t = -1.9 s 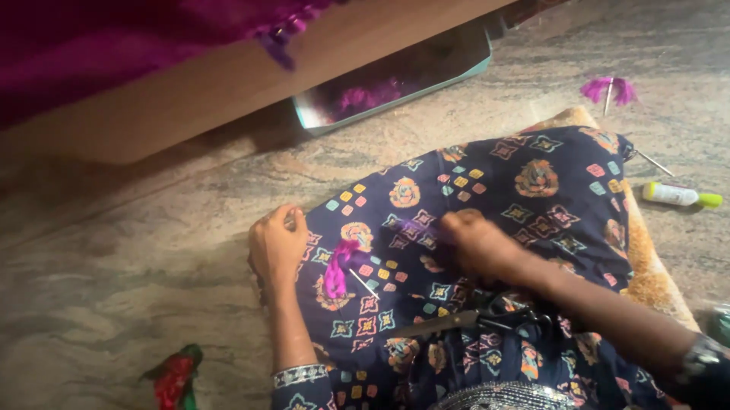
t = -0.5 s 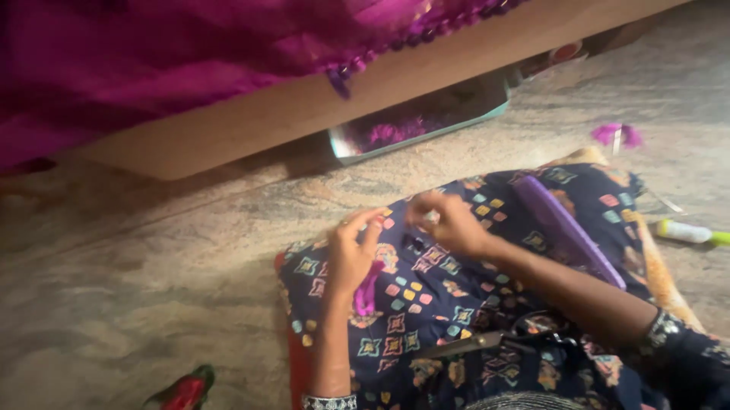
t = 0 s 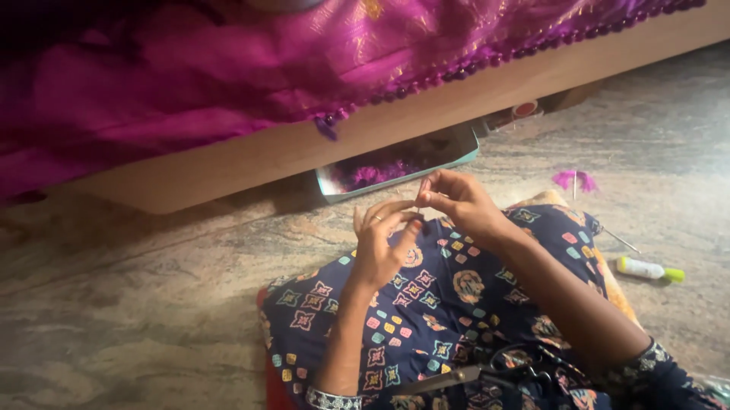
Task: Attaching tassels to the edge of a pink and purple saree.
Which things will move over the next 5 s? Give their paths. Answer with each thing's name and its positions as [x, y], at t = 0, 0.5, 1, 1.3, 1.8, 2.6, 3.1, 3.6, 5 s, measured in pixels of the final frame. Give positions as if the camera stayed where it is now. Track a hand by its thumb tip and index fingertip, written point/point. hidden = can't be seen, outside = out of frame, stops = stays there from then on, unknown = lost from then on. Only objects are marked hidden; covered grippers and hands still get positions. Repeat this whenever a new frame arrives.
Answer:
dark purple thread tassel: [422, 225] [416, 226] [410, 216] [402, 215] [420, 211] [374, 170] [376, 159] [377, 161] [388, 168]
thin metal needle: [419, 210] [412, 208] [413, 205] [410, 207] [412, 198] [377, 159] hidden hidden hidden
pink and purple saree: [297, 71] [297, 71] [297, 71] [297, 71] [297, 71] [339, 62] [311, 73] [307, 77] hidden
left hand: [416, 223]/[419, 216] [408, 216]/[415, 205] [385, 211]/[388, 189] [376, 208]/[390, 193] [324, 156]/[324, 156] [358, 146]/[357, 150] [367, 159]/[363, 156] [367, 159]/[367, 158] [379, 157]/[388, 149]
right hand: [422, 197]/[421, 198] [415, 193]/[415, 195] [417, 186]/[416, 188] [415, 187]/[416, 187] [415, 184]/[417, 185] [390, 164]/[385, 154] [383, 149]/[376, 143] [375, 163]/[369, 150] [396, 99]/[390, 102]

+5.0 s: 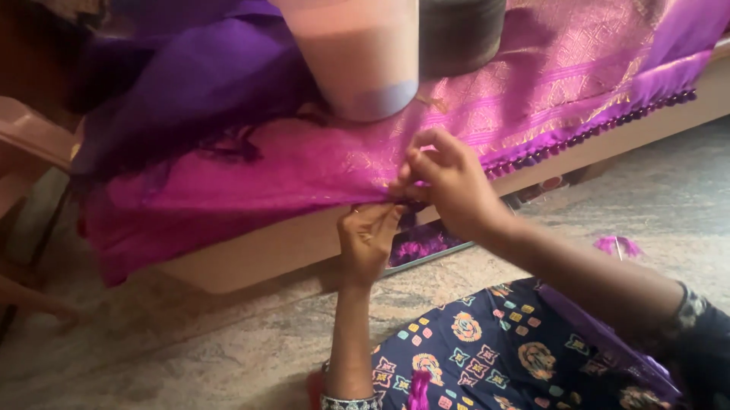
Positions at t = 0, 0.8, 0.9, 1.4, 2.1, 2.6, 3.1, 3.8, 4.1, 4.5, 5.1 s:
dark purple thread tassel: [407, 216] [404, 215] [408, 217] [416, 219] [420, 230] [401, 226] [391, 216] [388, 224] [357, 226] [367, 226] [391, 230]
thin metal needle: hidden hidden hidden hidden hidden [407, 199] [404, 225] [641, 265] [686, 273] [677, 285] [656, 311]
pink and purple saree: [388, 153] [383, 155] [385, 155] [397, 158] [399, 149] [388, 168] [387, 163] [419, 151] [406, 135] [417, 139] [412, 155]
left hand: [399, 206]/[406, 200] [400, 216]/[407, 212] [402, 220]/[412, 218] [406, 224]/[409, 221] [409, 237]/[416, 233] [398, 229]/[405, 229] [388, 215]/[392, 212] [388, 220]/[391, 216] [351, 225]/[354, 219] [361, 223]/[366, 215] [381, 225]/[387, 217]
right hand: [412, 158]/[406, 161] [403, 187]/[387, 185] [401, 190]/[383, 181] [408, 181]/[394, 184] [420, 173]/[405, 184] [419, 194]/[403, 190] [408, 221]/[398, 215] [652, 224]/[650, 222] [684, 284]/[684, 278] [661, 289]/[658, 290] [578, 236]/[575, 230]

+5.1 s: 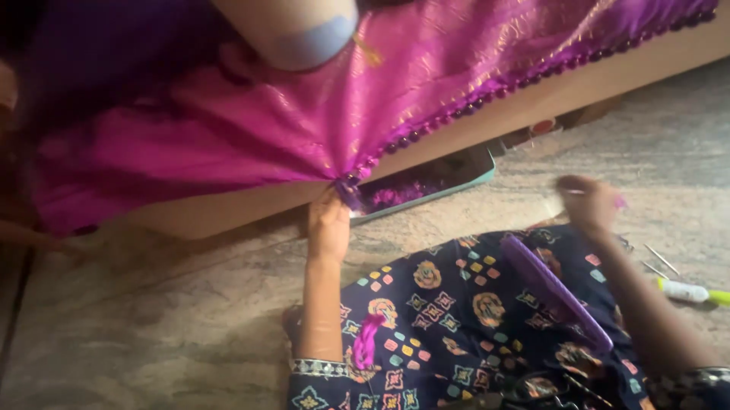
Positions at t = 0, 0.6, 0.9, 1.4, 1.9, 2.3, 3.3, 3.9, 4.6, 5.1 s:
purple plastic comb: [557, 293] [557, 293] [557, 293] [557, 293] [557, 293] [557, 293] [485, 257] [374, 195] [403, 203] [412, 265]
dark purple thread tassel: [348, 195] [340, 191] [341, 195] [333, 206] [337, 194] [335, 205] [329, 204] [330, 205] [335, 208] [330, 211]
pink and purple saree: [331, 116] [316, 120] [320, 119] [315, 122] [314, 125] [311, 120] [305, 128] [305, 127] [315, 134] [307, 137]
left hand: [337, 191]/[343, 181] [334, 190]/[343, 181] [335, 199]/[327, 179] [326, 177]/[335, 183] [337, 192]/[337, 189] [325, 187]/[323, 178] [316, 183]/[327, 182] [316, 185]/[326, 183] [326, 189]/[336, 197] [322, 194]/[335, 196]
right hand: [560, 188]/[557, 181] [330, 168]/[328, 180] [334, 182]/[334, 184] [340, 197]/[331, 203] [339, 184]/[332, 187] [333, 184]/[329, 190] [464, 249]/[461, 237] [371, 214]/[348, 206] [368, 188]/[363, 196] [388, 262]/[385, 258]

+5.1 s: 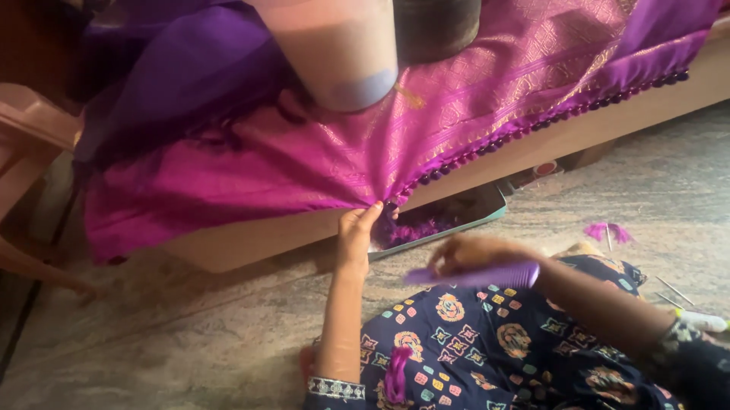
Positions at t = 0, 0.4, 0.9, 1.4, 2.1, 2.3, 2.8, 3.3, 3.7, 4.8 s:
purple plastic comb: [472, 276] [491, 344] stops
dark purple thread tassel: [384, 223] [384, 211] [385, 210] [383, 214] [376, 211] [377, 210] [379, 211] [376, 206] [376, 207] [369, 203]
pink and purple saree: [371, 153] [374, 150] [373, 151] [368, 153] [363, 152] [365, 153] [367, 154] [362, 151] [363, 155] [355, 147]
left hand: [379, 206]/[390, 209] [384, 215]/[394, 215] [387, 222]/[384, 211] [376, 206]/[383, 208] [366, 211]/[369, 203] [366, 206]/[372, 209] [372, 208]/[377, 211] [372, 204]/[371, 200] [373, 206]/[369, 203] [364, 205]/[362, 203]
right hand: [438, 276]/[431, 274] [440, 276]/[431, 268] [381, 215]/[377, 220] [380, 223]/[375, 224] [373, 208]/[378, 218] [377, 215]/[373, 221] [378, 218]/[370, 223] [428, 197]/[412, 188] [421, 106]/[415, 102] unknown

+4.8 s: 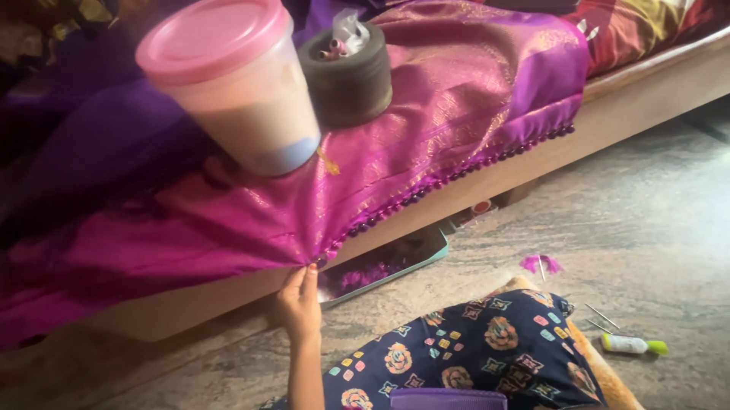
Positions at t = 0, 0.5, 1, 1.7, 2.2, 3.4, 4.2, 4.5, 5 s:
pink and purple saree: [299, 211] [298, 218] [294, 216] [285, 219] [287, 220] [293, 220] [306, 211] [305, 211] [305, 205]
left hand: [311, 268]/[311, 265] [310, 272]/[308, 268] [310, 271]/[310, 268] [303, 273]/[302, 269] [305, 273]/[303, 269] [307, 274]/[305, 273] [318, 275]/[326, 270] [320, 272]/[328, 268] [324, 275]/[323, 272]

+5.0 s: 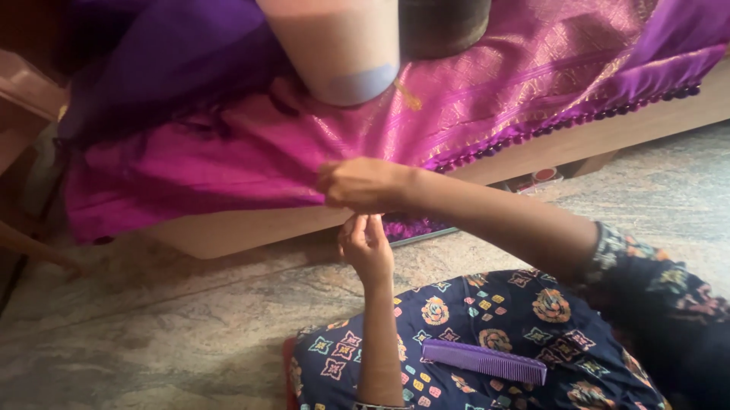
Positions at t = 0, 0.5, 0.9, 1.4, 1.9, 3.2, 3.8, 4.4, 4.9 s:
dark purple thread tassel: [375, 213] [376, 212] [377, 212] [382, 209] hidden [387, 208] stops
pink and purple saree: [365, 139] [366, 144] [369, 149] [371, 146] [373, 135] [375, 147] stops
gold thread strand: [374, 207] [377, 208] [380, 210] [385, 206] hidden [390, 210] [408, 208] [397, 213] [393, 212]
left hand: [375, 215]/[374, 212] [374, 215]/[372, 211] [376, 214]/[379, 208] [379, 210]/[384, 207] [385, 210]/[383, 207] [382, 210]/[389, 208] [387, 210]/[391, 208] [388, 211]/[392, 211] [387, 213]/[384, 211]
right hand: [340, 204]/[342, 203] [360, 203]/[359, 196] [390, 212]/[379, 207] [392, 210]/[388, 202] [351, 203]/[356, 198] [396, 216]/[395, 212] [440, 198]/[423, 184] [404, 225]/[405, 222] [406, 228]/[398, 219]

